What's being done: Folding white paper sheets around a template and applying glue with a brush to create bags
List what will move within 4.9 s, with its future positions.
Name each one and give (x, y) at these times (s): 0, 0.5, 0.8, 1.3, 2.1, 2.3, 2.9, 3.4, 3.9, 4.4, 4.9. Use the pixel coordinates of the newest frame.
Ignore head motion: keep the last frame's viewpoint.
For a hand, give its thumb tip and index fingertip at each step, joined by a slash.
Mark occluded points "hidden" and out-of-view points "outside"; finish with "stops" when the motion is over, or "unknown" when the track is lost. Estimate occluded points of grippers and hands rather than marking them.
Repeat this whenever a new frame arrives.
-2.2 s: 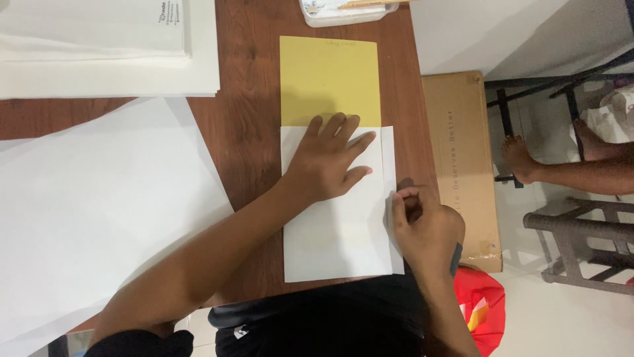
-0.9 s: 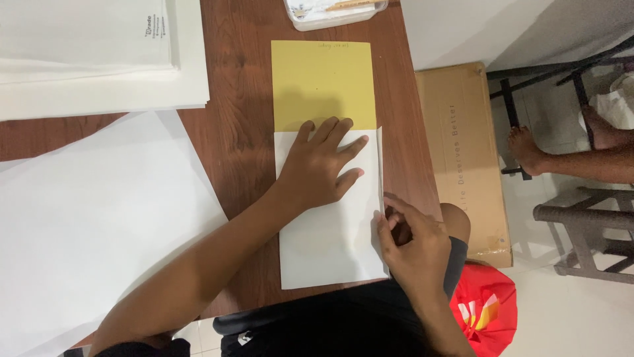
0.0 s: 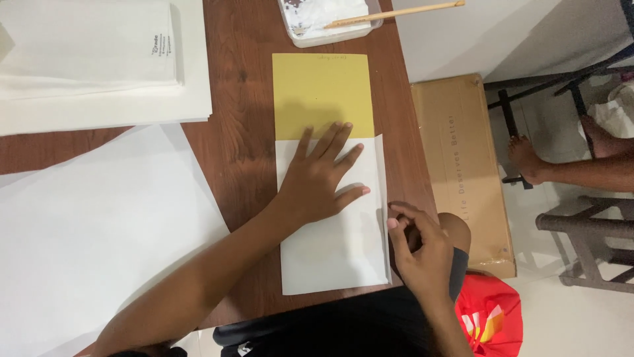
white folded paper sheet: (331, 214) (328, 214) (327, 214) (327, 215) (329, 212) (330, 213) (331, 211) (333, 206) (333, 209) (329, 212) (327, 232)
left hand: (369, 189)/(360, 150) (369, 201)/(368, 154) (368, 199)/(362, 144) (371, 195)/(369, 150) (354, 163)/(365, 148) (354, 167)/(364, 152) (353, 165)/(366, 147) (355, 161)/(369, 143) (360, 166)/(367, 143) (354, 171)/(354, 149) (338, 177)/(358, 153)
right hand: (392, 220)/(391, 210) (369, 236)/(382, 206) (380, 256)/(375, 212) (378, 261)/(372, 218) (417, 315)/(392, 287) (400, 210)/(388, 176) (381, 251)/(369, 196) (387, 317)/(364, 249) (394, 337)/(369, 286) (413, 211)/(404, 192) outside/(393, 13)

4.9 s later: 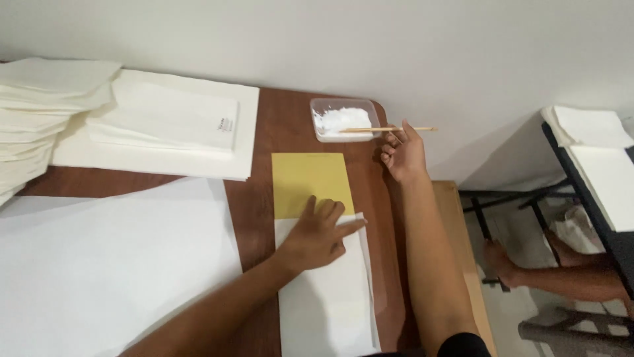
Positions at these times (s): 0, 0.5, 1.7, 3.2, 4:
long wooden glue brush: (382, 129) (397, 109) (441, 278) (431, 269) (450, 278)
left hand: (339, 241)/(358, 222) (348, 239)/(359, 221) (353, 259)/(361, 212) (344, 226)/(357, 204) (341, 225)/(360, 213)
right hand: (404, 122)/(390, 129) (407, 104)/(394, 111) (458, 285)/(451, 276) (432, 263)/(423, 260) (451, 275)/(435, 276)

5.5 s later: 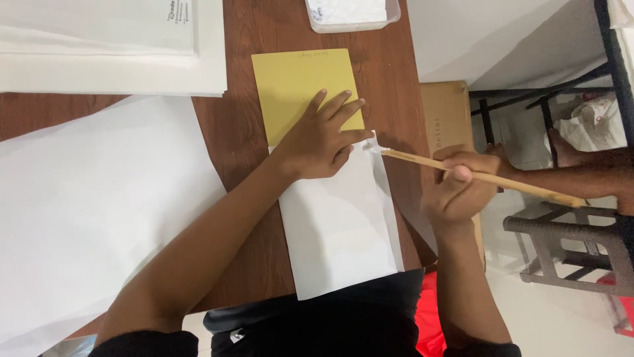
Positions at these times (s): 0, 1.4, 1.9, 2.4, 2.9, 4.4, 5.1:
long wooden glue brush: (474, 175) outside (503, 200) (487, 225) (475, 202) (491, 205) (487, 173)
left hand: (348, 147)/(367, 136) (363, 174)/(372, 131) (360, 195)/(371, 131) stops
right hand: (470, 166)/(449, 164) outside (531, 208)/(508, 197) (495, 230)/(470, 208) (479, 199)/(463, 189) (480, 195)/(458, 205) (451, 168)/(460, 172)

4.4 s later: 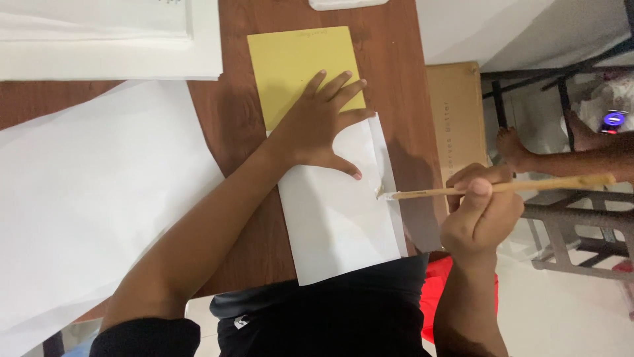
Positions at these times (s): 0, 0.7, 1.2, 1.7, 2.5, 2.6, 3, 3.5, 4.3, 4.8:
long wooden glue brush: (495, 187) (491, 155) (511, 225) (504, 225) (530, 178) (541, 102) outside outside (519, 285) (514, 290)
right hand: (483, 177)/(461, 189) (453, 150)/(462, 154) (509, 223)/(485, 205) (498, 221)/(476, 207) (559, 177)/(526, 172) (574, 104)/(539, 107) outside outside (537, 293)/(510, 268) (518, 289)/(496, 271)

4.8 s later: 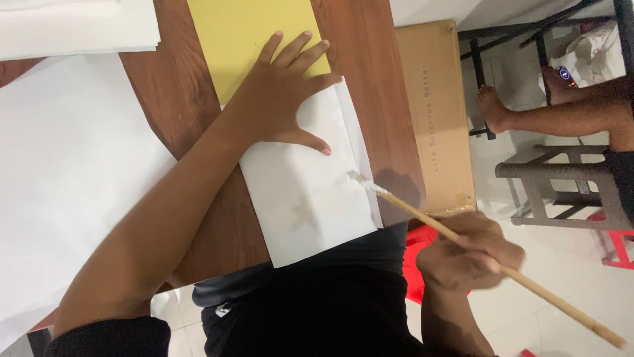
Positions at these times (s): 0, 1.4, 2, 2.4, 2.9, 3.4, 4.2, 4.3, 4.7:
long wooden glue brush: (485, 258) (480, 240) (500, 202) (435, 131) (499, 268) (482, 276) (484, 255) (494, 261) (487, 229)
right hand: (489, 257)/(468, 239) (477, 237)/(456, 229) (506, 193)/(486, 196) (424, 135)/(412, 150) (566, 321)/(530, 276) (486, 278)/(458, 260) (478, 250)/(449, 252) (487, 254)/(462, 249) (486, 224)/(452, 216)

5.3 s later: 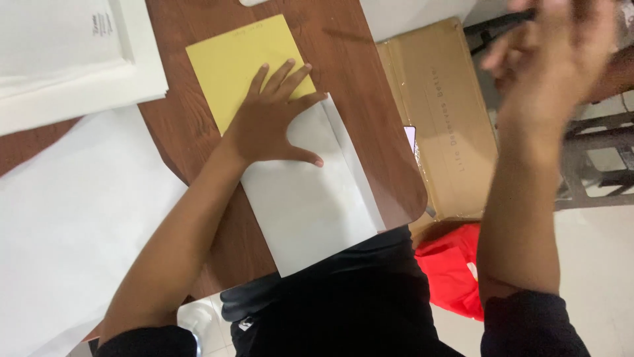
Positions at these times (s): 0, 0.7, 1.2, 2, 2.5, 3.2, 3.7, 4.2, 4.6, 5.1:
long wooden glue brush: (394, 70) outside outside stops
left hand: (324, 169)/(327, 95) (318, 171)/(321, 95) (317, 173)/(306, 109) (310, 133)/(306, 105) (310, 131)/(306, 104) (309, 133)/(307, 106) (309, 132)/(307, 105) (312, 131)/(308, 104) (313, 132)/(308, 104) (312, 132)/(312, 111)
right hand: outside/(555, 1) outside outside (361, 172)/(362, 171) (360, 173)/(362, 172) (344, 184)/(344, 175) (358, 146)/(344, 146) (339, 138)/(320, 118) (336, 137)/(316, 117) (329, 137)/(318, 114)

